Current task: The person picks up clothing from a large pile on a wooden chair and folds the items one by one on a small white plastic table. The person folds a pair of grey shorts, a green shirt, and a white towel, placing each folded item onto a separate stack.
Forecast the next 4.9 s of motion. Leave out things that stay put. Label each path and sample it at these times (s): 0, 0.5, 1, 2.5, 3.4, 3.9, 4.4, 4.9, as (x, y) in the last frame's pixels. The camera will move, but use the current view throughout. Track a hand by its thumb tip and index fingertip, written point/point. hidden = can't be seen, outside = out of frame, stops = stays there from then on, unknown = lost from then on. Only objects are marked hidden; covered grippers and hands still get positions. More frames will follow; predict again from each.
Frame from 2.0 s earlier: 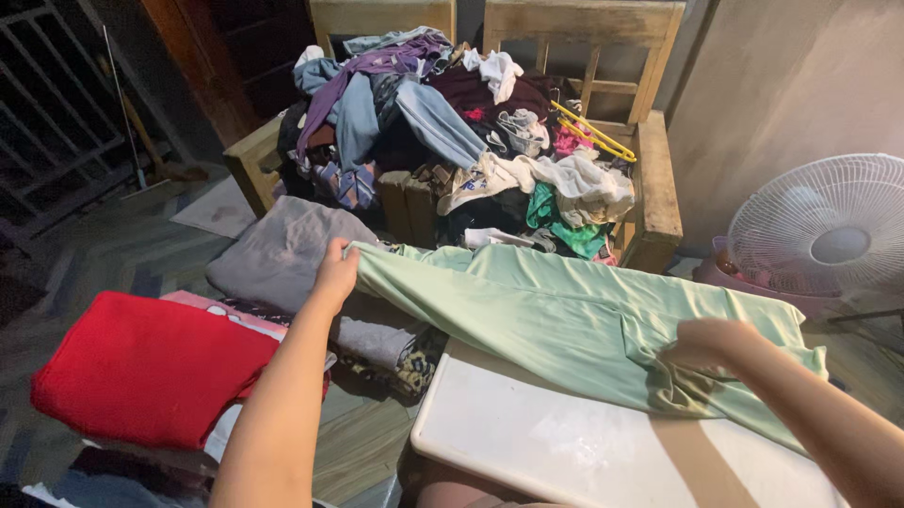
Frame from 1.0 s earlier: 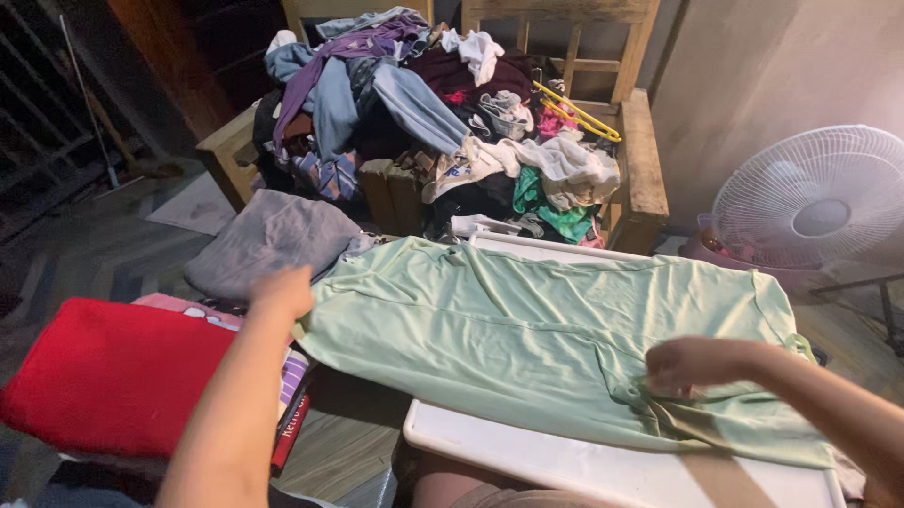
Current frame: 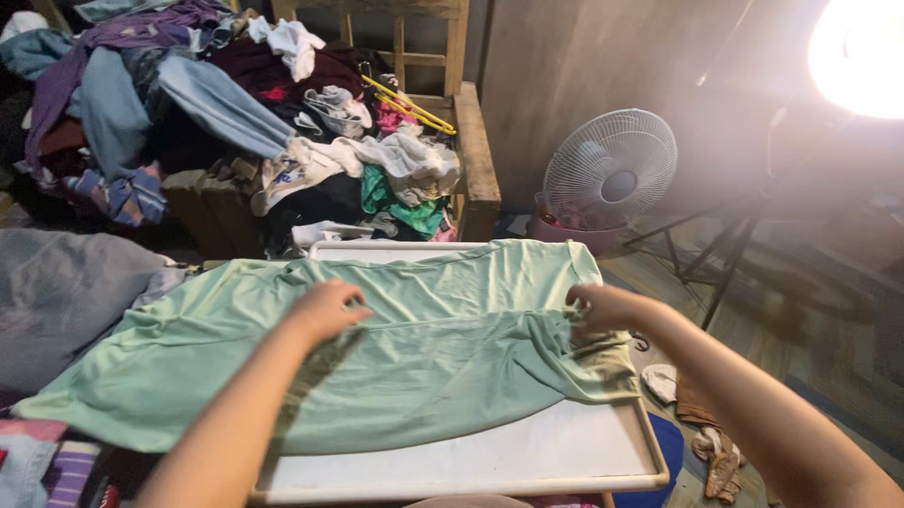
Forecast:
light green shirt: (367, 346) (380, 353) (385, 344) (383, 337) (391, 348) (416, 348) (403, 374) (415, 357)
left hand: (370, 316)/(360, 302) (373, 316)/(367, 315) (372, 316)/(367, 317) (465, 413)/(466, 402) (303, 322)/(295, 314) (149, 391)/(177, 381) (62, 480)/(75, 426) (166, 371)/(167, 354)
right hand: (574, 332)/(568, 307) (641, 282)/(640, 275) (602, 313)/(606, 328) (647, 385)/(634, 370) (607, 309)/(605, 299) (728, 364)/(711, 337) (751, 417)/(756, 415) (651, 342)/(651, 340)

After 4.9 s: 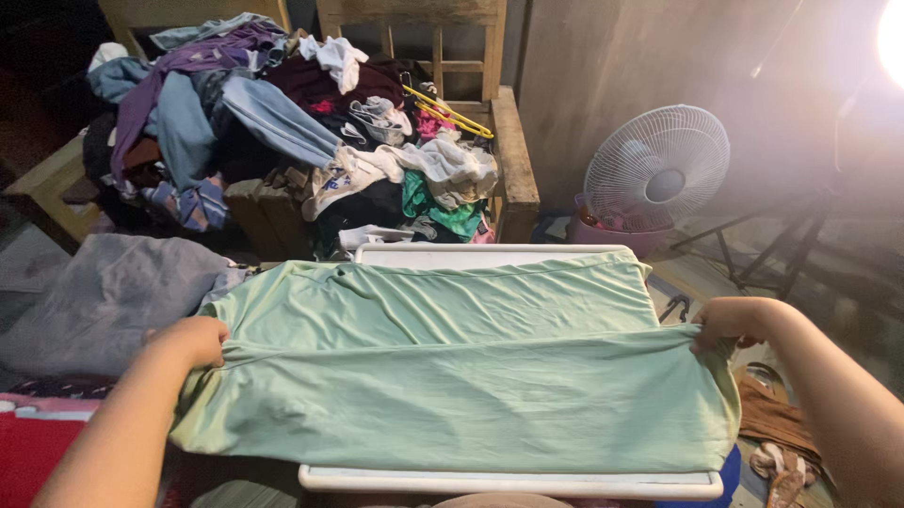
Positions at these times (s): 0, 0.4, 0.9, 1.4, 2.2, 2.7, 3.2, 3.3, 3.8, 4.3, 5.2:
light green shirt: (445, 360) (433, 366) (441, 369) (454, 355) (464, 335) stops
left hand: (218, 367)/(219, 351) (307, 314)/(317, 300) (358, 329)/(360, 288) (238, 349)/(226, 339) (230, 344)/(232, 332) (248, 360)/(236, 344) (243, 310)/(237, 300) (230, 306)/(229, 294) (266, 358)/(264, 332) (236, 264)/(244, 239) (151, 381)/(157, 371)
right hand: (692, 351)/(692, 349) (643, 291)/(647, 286) (602, 269)/(612, 257) (620, 253)/(631, 238) (318, 367)/(298, 341) (292, 362)/(280, 353) (290, 353)/(290, 334) (288, 333)/(294, 321) (299, 310)/(303, 307) (308, 303)/(326, 308) (347, 357)/(344, 342)

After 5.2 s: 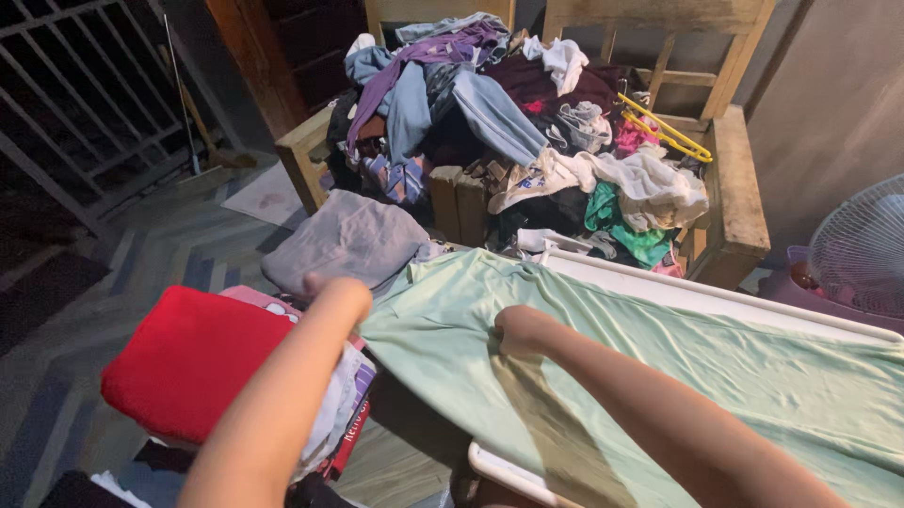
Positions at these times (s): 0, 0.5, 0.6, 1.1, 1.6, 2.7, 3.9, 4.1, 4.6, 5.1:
light green shirt: (636, 374) (630, 375) (632, 376) (641, 374) (638, 379) (575, 384) (590, 423) (580, 414) (577, 417) (598, 405)
left hand: (349, 315)/(352, 308) (451, 280)/(447, 267) (448, 272)/(447, 265) (401, 267)/(407, 277) (397, 306)/(394, 297) (522, 282)/(526, 271) (421, 354)/(442, 340) (409, 364)/(425, 360) (433, 358)/(392, 324) (376, 318)/(375, 288)
right hand: (504, 351)/(502, 335) (484, 300)/(486, 296) (484, 296)/(483, 296) (475, 333)/(460, 323) (465, 388)/(448, 366) (903, 368)/(897, 355) outside outside (597, 396)/(602, 386) (443, 416)/(428, 382)

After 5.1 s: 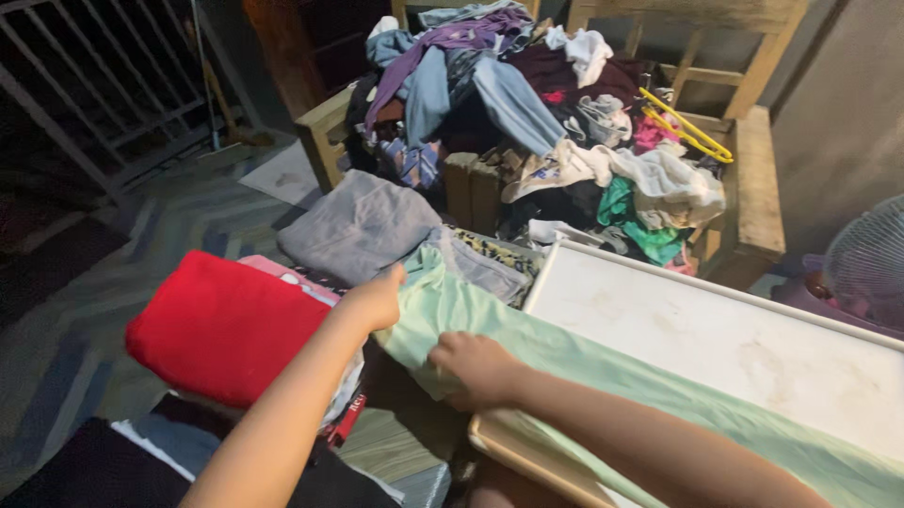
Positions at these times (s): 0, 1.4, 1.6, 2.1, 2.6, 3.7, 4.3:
light green shirt: (600, 395) (606, 396) (602, 400) (600, 405) (572, 410) (593, 327) (570, 328)
left hand: (387, 300)/(388, 272) (406, 297)/(403, 298) (431, 292)/(414, 300) (382, 323)/(376, 317) (419, 279)/(396, 261) (395, 232)/(377, 218) (725, 421)/(728, 394)
right hand: (448, 396)/(436, 364) (473, 336)/(470, 344) (499, 315)/(499, 322) (491, 356)/(503, 318) (631, 350)/(630, 332) (794, 318)/(796, 298) (873, 384)/(864, 402)

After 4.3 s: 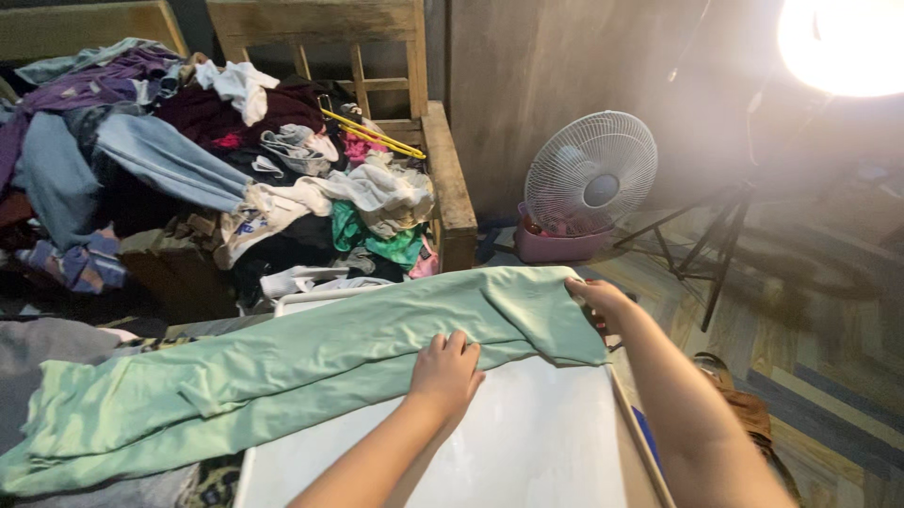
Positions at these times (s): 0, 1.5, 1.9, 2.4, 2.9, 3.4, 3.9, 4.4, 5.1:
light green shirt: (339, 360) (347, 356) (342, 355) (327, 370) (283, 376) (279, 377) (296, 361) (355, 355) (311, 370)
left hand: (481, 377)/(475, 353) (463, 344)/(455, 314) (473, 354)/(466, 314) (475, 367)/(467, 325) (330, 285)/(379, 270) (314, 364)/(303, 307) (387, 355)/(367, 318) (411, 299)/(421, 288) (327, 353)/(315, 309)
right hand: (565, 285)/(569, 297) (611, 302)/(611, 294) (628, 331)/(636, 325) (583, 291)/(572, 310) (413, 233)/(399, 229) (433, 300)/(444, 278) (470, 292)/(472, 292) (494, 252)/(489, 246) (416, 298)/(422, 296)

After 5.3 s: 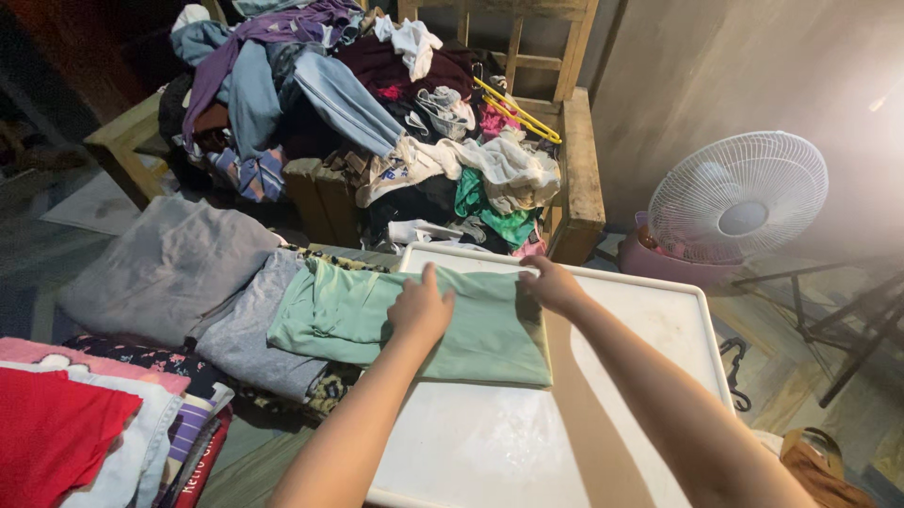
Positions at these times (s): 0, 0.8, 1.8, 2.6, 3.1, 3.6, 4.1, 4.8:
light green shirt: (417, 322) (418, 322) (565, 331) (492, 330) (495, 330) (479, 273) (340, 223) (309, 319)
left hand: (449, 301)/(427, 268) (429, 270)/(427, 258) (558, 338)/(541, 305) (449, 306)/(446, 277) (502, 323)/(481, 289) (422, 259)/(483, 251) (125, 243)/(237, 214) (259, 347)/(266, 341)
right hand: (523, 277)/(525, 270) (520, 334)/(539, 340) (656, 285)/(645, 276) (502, 326)/(500, 294) (530, 320)/(544, 327) (477, 252)/(460, 241) (368, 155)/(362, 176) (371, 246)/(373, 213)

